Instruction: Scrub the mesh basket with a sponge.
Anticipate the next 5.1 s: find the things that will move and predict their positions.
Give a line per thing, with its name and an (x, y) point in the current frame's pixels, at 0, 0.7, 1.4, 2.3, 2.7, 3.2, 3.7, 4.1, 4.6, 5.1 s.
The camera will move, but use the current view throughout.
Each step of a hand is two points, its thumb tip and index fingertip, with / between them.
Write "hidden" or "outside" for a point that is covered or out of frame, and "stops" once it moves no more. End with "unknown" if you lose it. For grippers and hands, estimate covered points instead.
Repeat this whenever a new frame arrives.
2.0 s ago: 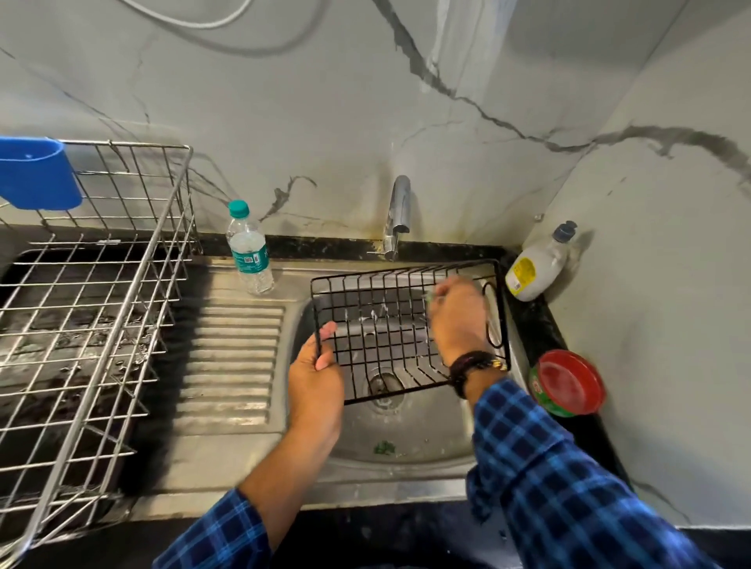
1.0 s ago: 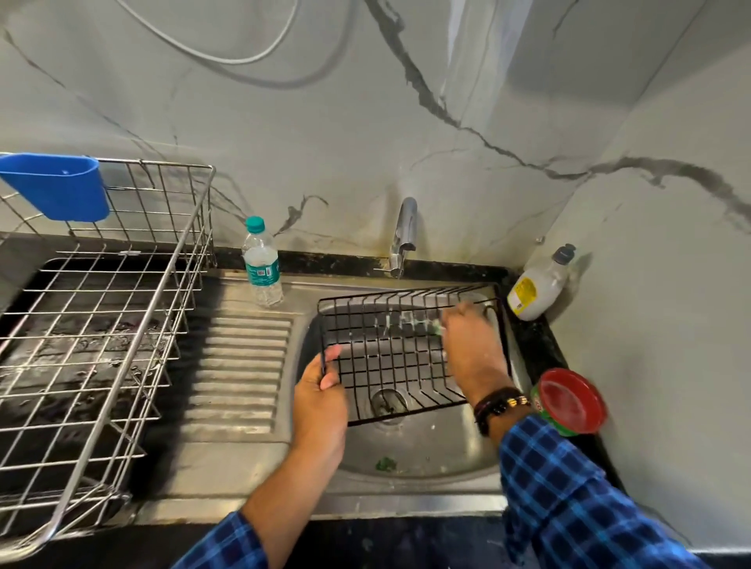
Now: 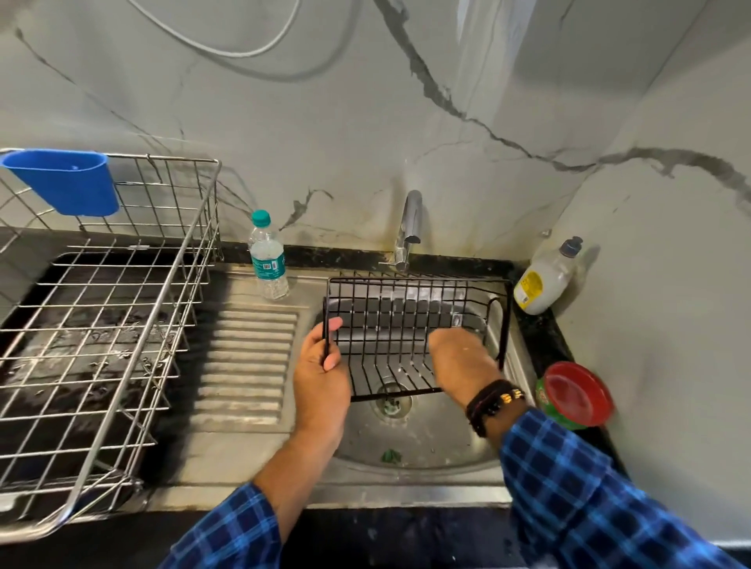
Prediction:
black wire mesh basket: (413, 336) (438, 332) (426, 331) (410, 343) (450, 323) (428, 327) (427, 326) (411, 316) (405, 304) (426, 316)
small green sponge: (434, 334) (363, 308) (365, 323) (444, 297) (373, 314) (457, 271) (435, 279) (410, 305) (390, 323) (369, 343)
left hand: (334, 367)/(345, 361) (357, 380)/(373, 358) (342, 372)/(356, 335) (341, 391)/(356, 372) (377, 391)/(387, 367) (363, 393)/(369, 365) (349, 366)/(360, 338) (335, 358)/(347, 330) (327, 341)/(347, 330) (349, 339)/(363, 330)
right hand: (444, 355)/(436, 352) (362, 307)/(361, 301) (365, 317)/(357, 314) (455, 277)/(444, 281) (365, 317)/(363, 308) (451, 273)/(450, 261) (445, 282)/(444, 277) (408, 318)/(405, 316) (377, 343)/(374, 345) (372, 343)/(368, 345)

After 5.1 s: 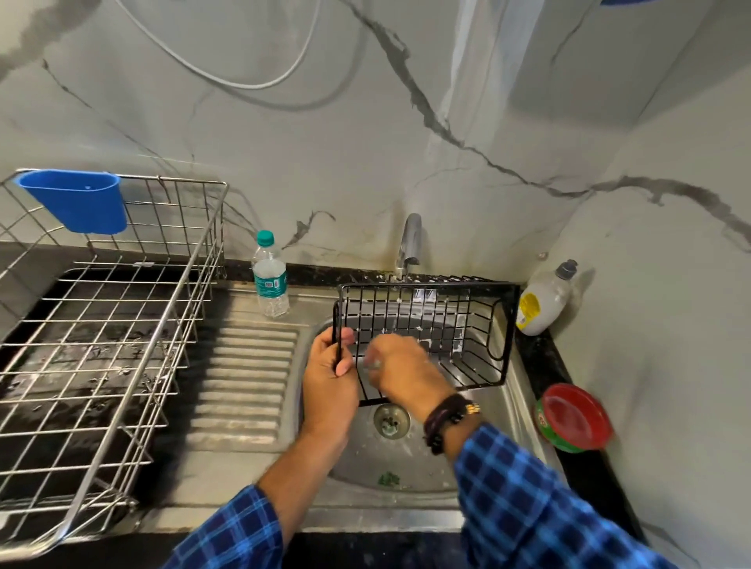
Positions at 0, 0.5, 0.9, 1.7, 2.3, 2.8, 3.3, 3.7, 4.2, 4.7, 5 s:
black wire mesh basket: (425, 337) (415, 324) (404, 334) (412, 331) (434, 316) (437, 323) (437, 335) (399, 343) (453, 374) (427, 364) (419, 347)
small green sponge: (368, 363) (378, 399) (435, 372) hidden hidden hidden hidden (507, 331) (409, 342) (561, 374) (518, 327)
left hand: (349, 359)/(363, 349) (335, 360)/(345, 334) (328, 367)/(338, 347) (342, 340)/(360, 334) (384, 305)/(393, 288) (407, 314)/(413, 293) (389, 324)/(406, 302) (381, 335)/(383, 326) (367, 376)/(377, 368) (352, 390)/(360, 369) (355, 395)/(348, 385)
right hand: (371, 363)/(367, 365) (376, 397)/(369, 397) (445, 366)/(438, 360) (451, 358)/(442, 344) (455, 372)/(449, 332) (439, 382)/(431, 353) (436, 378)/(431, 353) (503, 329)/(505, 307) (406, 347)/(404, 335) (545, 359)/(544, 359) (506, 315)/(502, 324)

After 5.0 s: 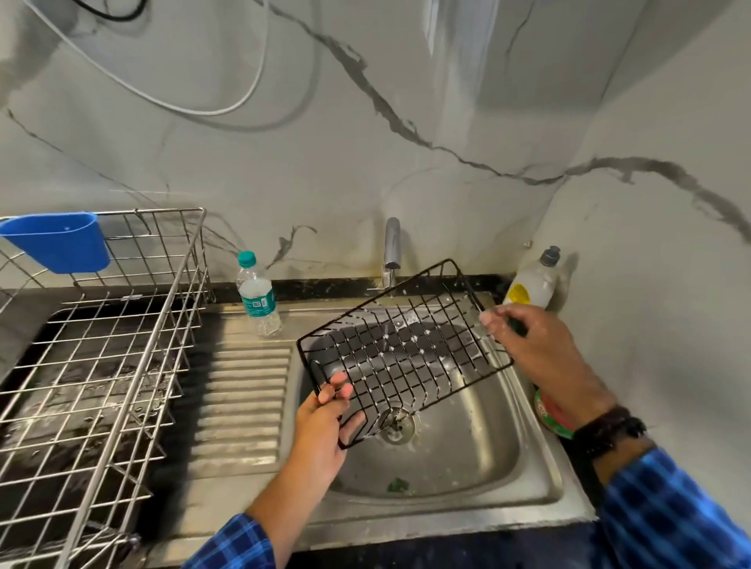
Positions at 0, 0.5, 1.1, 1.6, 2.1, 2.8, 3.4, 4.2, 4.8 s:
black wire mesh basket: (405, 352) (428, 375) (399, 401) (420, 371) (422, 355) (396, 351) (374, 344) (372, 371) (369, 355)
small green sponge: (499, 321) (426, 330) (449, 347) hidden hidden (388, 408) (463, 370) (465, 401) (430, 334)
left hand: (349, 407)/(339, 397) (365, 348)/(354, 298) (403, 328)/(388, 336) (414, 320)/(403, 326) (395, 319)/(387, 312) (359, 294)/(349, 297) (299, 306)/(315, 322) (308, 346)/(299, 370) (301, 347)/(326, 369)
right hand: (486, 311)/(484, 320) (407, 332)/(412, 321) (425, 340)/(431, 325) (423, 405)/(422, 373) (415, 394)/(409, 390) (383, 414)/(376, 413) (463, 335)/(454, 348) (441, 408)/(443, 392) (433, 339)/(430, 315)

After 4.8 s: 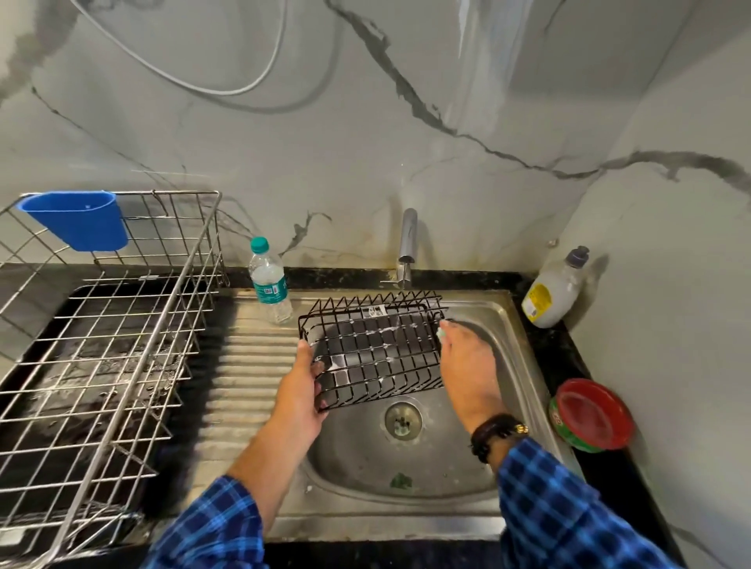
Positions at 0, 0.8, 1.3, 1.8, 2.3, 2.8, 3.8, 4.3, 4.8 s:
black wire mesh basket: (378, 350) (392, 346) (382, 348) (392, 350) (406, 352) (397, 357) (396, 343) (384, 342) (400, 352)
small green sponge: (442, 332) (363, 360) (391, 357) (363, 345) (358, 309) (365, 311) (373, 299) (398, 279) (355, 281)
left hand: (309, 338)/(333, 361) (316, 346)/(343, 361) (307, 352)/(329, 370) (312, 342)/(343, 362) (324, 338)/(348, 357) (317, 352)/(351, 366) (316, 336)/(345, 351) (311, 328)/(338, 345) (321, 324)/(341, 337)
right hand: (445, 337)/(444, 313) (401, 423)/(360, 375) (421, 429)/(387, 369) (383, 399)/(356, 351) (370, 340)/(351, 304) (369, 331)/(357, 307) (370, 300)/(369, 289) (397, 276)/(396, 271) (357, 281)/(354, 271)

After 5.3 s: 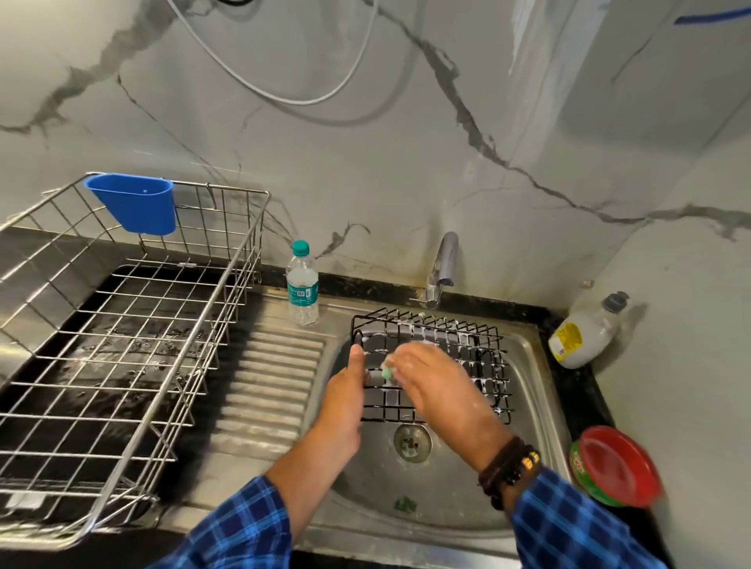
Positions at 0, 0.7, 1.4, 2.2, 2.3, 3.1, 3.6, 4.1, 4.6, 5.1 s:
black wire mesh basket: (429, 366) (433, 364) (412, 358) (397, 366) (401, 367) (414, 377) (410, 370) (418, 369) (401, 374) (414, 371)
small green sponge: (388, 373) (425, 371) (442, 365) (484, 385) (487, 372) (450, 361) (493, 354) (477, 330) (615, 424) (612, 443)
left hand: (355, 337)/(373, 356) (358, 339)/(378, 361) (334, 335)/(354, 355) (315, 344)/(338, 368) (318, 342)/(338, 370) (336, 355)/(347, 395) (328, 351)/(339, 386) (339, 344)/(355, 373) (330, 354)/(346, 379) (343, 353)/(365, 373)
right hand: (400, 378)/(392, 362) (431, 395)/(416, 370) (450, 418)/(438, 377) (492, 390)/(481, 380) (493, 371)/(481, 364) (468, 392)/(447, 355) (505, 355)/(495, 345) (477, 332)/(474, 316) (618, 427)/(613, 421) (606, 424)/(603, 414)

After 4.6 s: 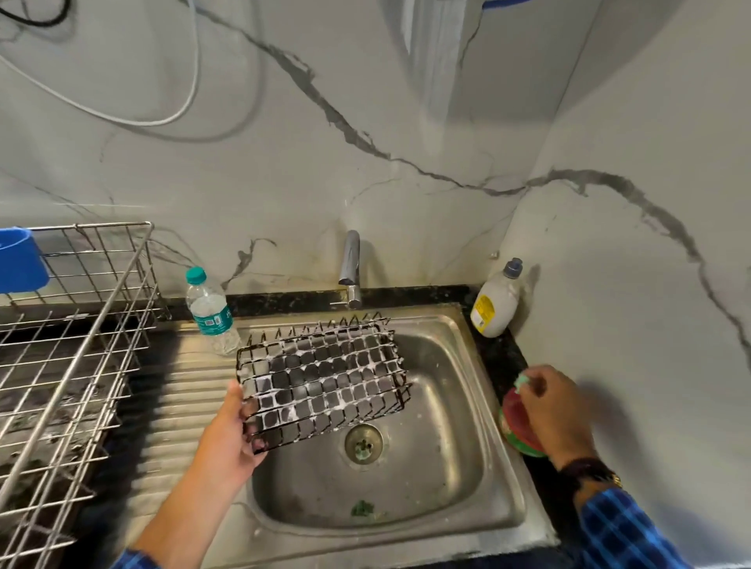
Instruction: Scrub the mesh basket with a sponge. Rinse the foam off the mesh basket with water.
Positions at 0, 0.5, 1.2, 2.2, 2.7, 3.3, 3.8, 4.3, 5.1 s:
black wire mesh basket: (323, 382) (339, 375) (361, 340) (357, 341) (353, 343) (371, 346) (377, 341) (337, 337) (322, 348)
small green sponge: (523, 381) (525, 400) (526, 425) stops
left hand: (242, 379)/(265, 401) (260, 375)/(290, 389) (298, 333)/(317, 352) (297, 341)/(312, 362) (292, 339)/(307, 361) (300, 342)/(328, 365) (317, 339)/(327, 359) (271, 331)/(281, 353) (256, 343)/(266, 368)
right hand: (526, 384)/(521, 380) (517, 383)/(517, 374) (371, 316)/(387, 295) (366, 324)/(381, 299) (364, 325)/(375, 319) (323, 336)/(319, 322) (345, 330)/(339, 314) (354, 323)/(357, 305) (337, 327)/(341, 312)

